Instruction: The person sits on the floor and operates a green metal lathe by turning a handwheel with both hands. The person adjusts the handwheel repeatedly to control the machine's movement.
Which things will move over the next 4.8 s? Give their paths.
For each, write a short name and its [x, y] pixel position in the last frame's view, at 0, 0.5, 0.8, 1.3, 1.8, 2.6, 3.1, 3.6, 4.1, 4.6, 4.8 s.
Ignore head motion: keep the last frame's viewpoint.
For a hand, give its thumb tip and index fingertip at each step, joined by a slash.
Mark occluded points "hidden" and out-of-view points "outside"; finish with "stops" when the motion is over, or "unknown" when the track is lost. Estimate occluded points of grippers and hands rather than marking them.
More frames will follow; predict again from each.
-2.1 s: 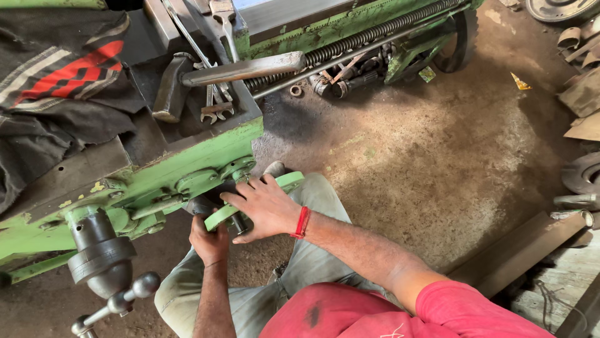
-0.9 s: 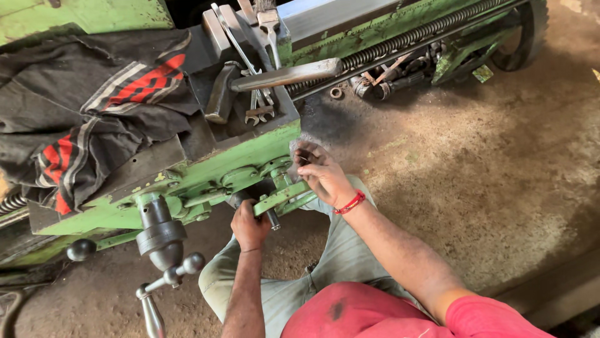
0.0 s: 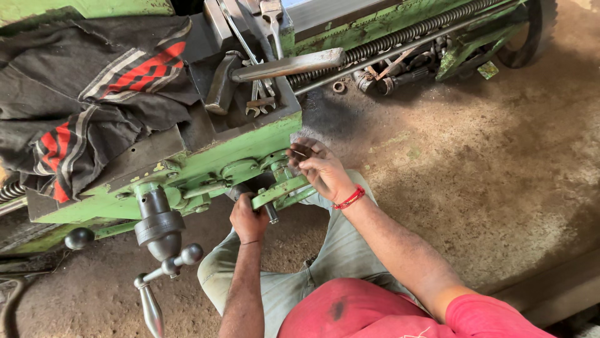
right hand: [304, 165]/[301, 144] [306, 168]/[299, 142] [303, 158]/[302, 140] [304, 160]/[301, 141] [309, 165]/[298, 138] [305, 154]/[300, 141] [310, 152]/[297, 135] stops

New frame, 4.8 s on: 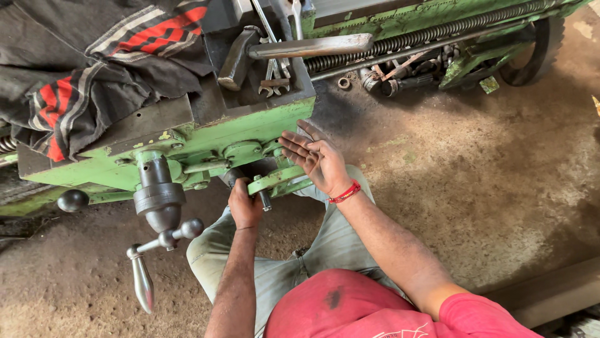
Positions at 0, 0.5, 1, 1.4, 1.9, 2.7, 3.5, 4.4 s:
green lathe handwheel: [290, 178] [287, 178] [290, 178] [290, 180] [291, 180] [295, 179] [299, 168] [299, 164]
left hand: [257, 190]/[249, 181] [252, 195]/[248, 175] [273, 188]/[248, 169] [273, 189]/[251, 172] [272, 190]/[256, 173] [267, 195]/[252, 175] [276, 181]/[256, 165] [276, 179]/[258, 163]
right hand: [311, 145]/[298, 123] [305, 146]/[290, 125] [307, 146]/[291, 126] [315, 135]/[297, 121] [315, 133]/[297, 122] [291, 154]/[281, 141] [294, 176]/[294, 152] [296, 171]/[296, 150]

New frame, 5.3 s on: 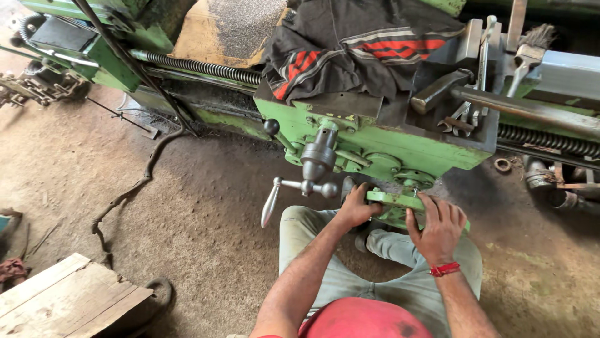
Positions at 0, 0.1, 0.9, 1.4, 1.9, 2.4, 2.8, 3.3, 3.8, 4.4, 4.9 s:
green lathe handwheel: [414, 207] [415, 207] [412, 209] [402, 215] [402, 216] [409, 214] stops
left hand: [379, 209]/[372, 186] [380, 206]/[373, 185] [379, 209]/[371, 187] [365, 212]/[362, 192] [364, 214]/[362, 193] [372, 211]/[365, 189] stops
right hand: [408, 209]/[421, 193] [408, 209]/[421, 193] [406, 209]/[418, 193] [395, 214]/[408, 197] [394, 213]/[407, 197] [399, 211]/[411, 194] [402, 210]/[413, 194] [401, 210]/[412, 193] stops

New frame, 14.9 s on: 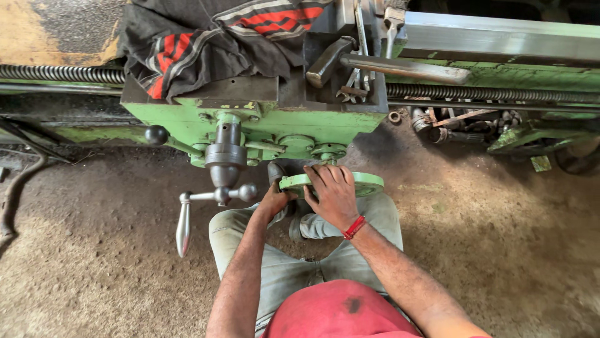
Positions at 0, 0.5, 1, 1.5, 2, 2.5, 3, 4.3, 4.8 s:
left hand: [297, 193]/[286, 177] [299, 191]/[289, 176] [292, 190]/[282, 183] [296, 189]/[292, 179] [295, 190]/[286, 185] [297, 190]/[293, 187] stops
right hand: [305, 188]/[307, 166] [305, 187]/[307, 166] [320, 185]/[329, 165] [328, 183]/[336, 167] [328, 181]/[337, 165] [327, 181]/[335, 165] [324, 182]/[332, 167] stops

